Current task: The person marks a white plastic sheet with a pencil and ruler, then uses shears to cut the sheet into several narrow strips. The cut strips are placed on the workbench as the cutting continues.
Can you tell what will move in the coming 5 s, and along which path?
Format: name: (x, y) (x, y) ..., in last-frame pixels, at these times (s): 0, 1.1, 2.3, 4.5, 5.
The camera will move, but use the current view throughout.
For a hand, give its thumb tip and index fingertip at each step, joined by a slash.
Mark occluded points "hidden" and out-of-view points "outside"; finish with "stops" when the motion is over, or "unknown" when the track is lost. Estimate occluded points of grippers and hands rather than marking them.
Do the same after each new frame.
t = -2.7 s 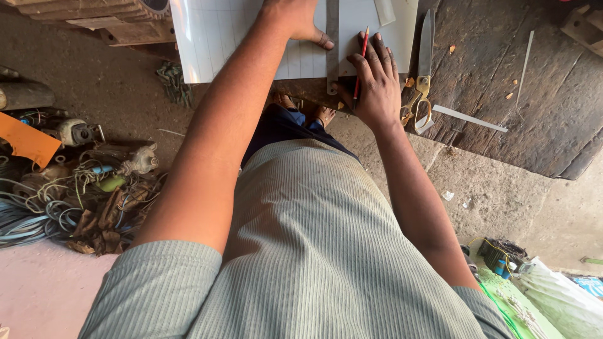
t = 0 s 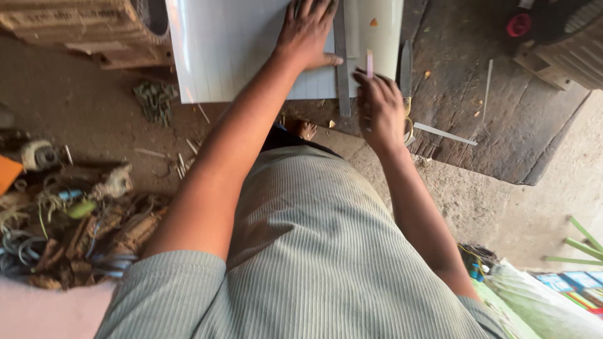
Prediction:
large white lined plastic sheet: (278, 47) (277, 15) (296, 51) hidden hidden
brass-handled shears: (406, 89) (408, 98) (316, 134) (321, 122) (325, 108)
red pencil: (369, 73) (467, 72) stops
steel ruler: (341, 55) (450, 20) stops
left hand: (344, 56)/outside (291, 45)/(287, 7) (269, 35)/(258, 2) unknown
right hand: (362, 89)/(357, 72) (416, 93)/(427, 95) (313, 157)/(308, 166) (314, 142)/(312, 154) (318, 128)/(315, 138)

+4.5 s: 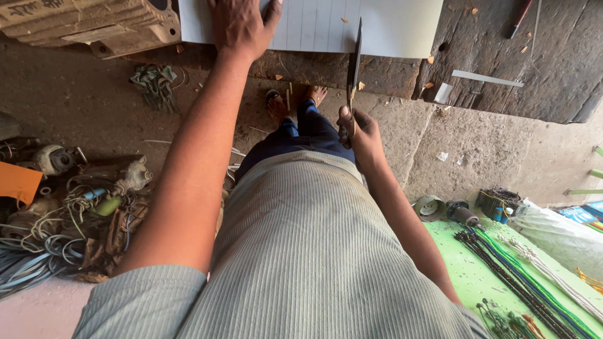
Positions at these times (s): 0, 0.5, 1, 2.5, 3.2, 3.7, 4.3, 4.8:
large white lined plastic sheet: hidden hidden hidden (294, 3) (289, 4) (286, 2) (286, 0) outside
brass-handled shears: (352, 85) (357, 68) (356, 53) (363, 6) outside outside outside outside
right hand: (344, 110)/(341, 125) (348, 93)/(343, 106) (348, 78)/(346, 94) (357, 22)/(352, 45) (348, 2)/(348, 24) outside/(344, 10) outside outside

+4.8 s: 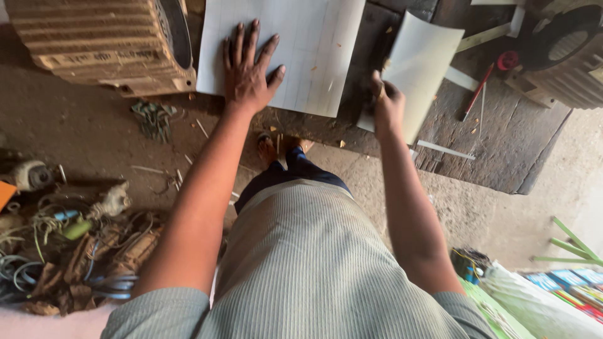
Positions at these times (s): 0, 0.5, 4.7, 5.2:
large white lined plastic sheet: (283, 49) (330, 52) hidden hidden
brass-handled shears: (385, 64) (396, 130) (311, 90) (312, 79)
plain white plastic offcut: (417, 73) (450, 77) stops
left hand: (287, 63)/(277, 28) (291, 64)/(290, 29) unknown
right hand: (373, 67)/(367, 77) (382, 147)/(382, 152) (301, 107)/(302, 121) (304, 91)/(305, 107)

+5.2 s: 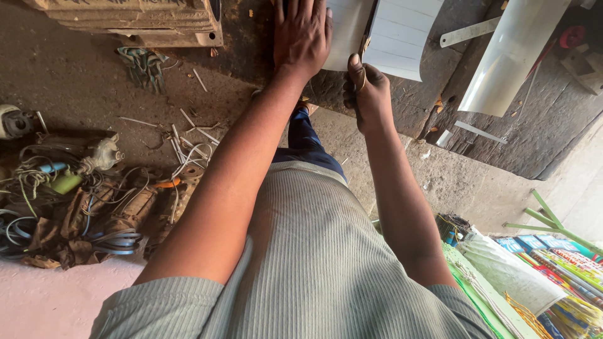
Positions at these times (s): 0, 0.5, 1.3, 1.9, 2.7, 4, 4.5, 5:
large white lined plastic sheet: hidden (341, 30) (340, 23) (340, 19) (342, 20) outside outside outside
brass-handled shears: (366, 42) (372, 25) outside outside outside outside (530, 54) (458, 95)
white lined plastic panel: (401, 36) (401, 36) (401, 36) (401, 36) outside (495, 106) stops
right hand: (356, 56)/(350, 75) (356, 40)/(350, 58) (368, 0)/(359, 24) outside outside outside (490, 132)/(453, 109) (432, 168)/(416, 147)

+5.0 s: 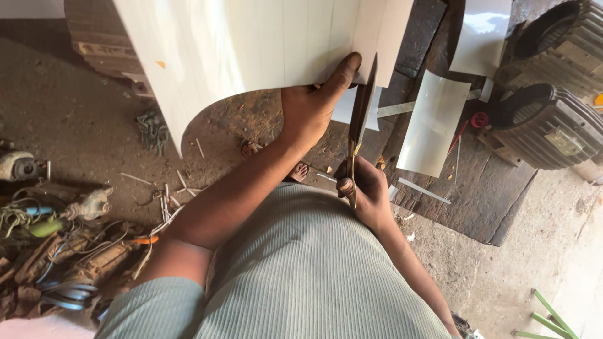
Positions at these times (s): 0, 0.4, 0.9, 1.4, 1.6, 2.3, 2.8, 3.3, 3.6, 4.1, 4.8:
large white lined plastic sheet: (264, 42) (234, 50) (262, 52) (262, 59) (272, 58) (285, 58) (282, 57) (283, 56) (265, 56) (285, 58) (301, 61)
brass-handled shears: (358, 130) (356, 135) (368, 129) (379, 126) (381, 124) (393, 118) (398, 124) (364, 135) (363, 135) (375, 126) (384, 123)
left hand: (353, 67)/(349, 60) (350, 73)/(347, 66) (364, 91)/(358, 82) (369, 111)/(365, 104) (372, 114)/(368, 108) (355, 106)/(349, 108) (354, 97)/(344, 93) (357, 74)/(355, 67) (358, 73)/(356, 67) (368, 90)/(361, 87) (373, 103)/(366, 100)
right hand: (341, 184)/(339, 176) (338, 185)/(339, 180) (344, 177)/(344, 174) (351, 173)/(350, 166) (354, 170)/(353, 164) (367, 163)/(363, 161) (376, 170)/(360, 163) (346, 189)/(339, 176) (343, 186)/(340, 177) (350, 180)/(346, 170) (356, 170)/(353, 167)

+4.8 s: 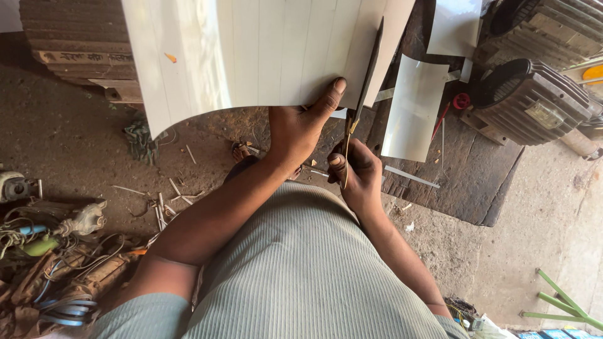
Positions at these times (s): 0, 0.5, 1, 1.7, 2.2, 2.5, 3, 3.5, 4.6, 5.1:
large white lined plastic sheet: (264, 52) (270, 54) (286, 55) (260, 46) (251, 46) (272, 46) (274, 49) (283, 53) (295, 51) (270, 44)
brass-handled shears: (358, 109) (366, 105) (371, 101) (340, 124) (339, 125) (351, 113) (361, 107) (369, 103) (369, 99) (361, 114)
left hand: (340, 88)/(335, 87) (343, 98)/(340, 95) (331, 91)/(326, 103) (323, 58)/(324, 53) (324, 54)/(325, 57) (335, 68)/(329, 65) (344, 82)/(339, 81) (349, 92)/(345, 95) (330, 86)/(323, 86) (322, 66)/(317, 72)
right hand: (333, 159)/(332, 157) (338, 151)/(337, 150) (351, 137)/(346, 143) (326, 177)/(320, 167) (322, 174)/(322, 170) (331, 167)/(328, 161) (337, 160)/(334, 157) (344, 151)/(340, 151) (351, 134)/(345, 141) (352, 164)/(335, 155)

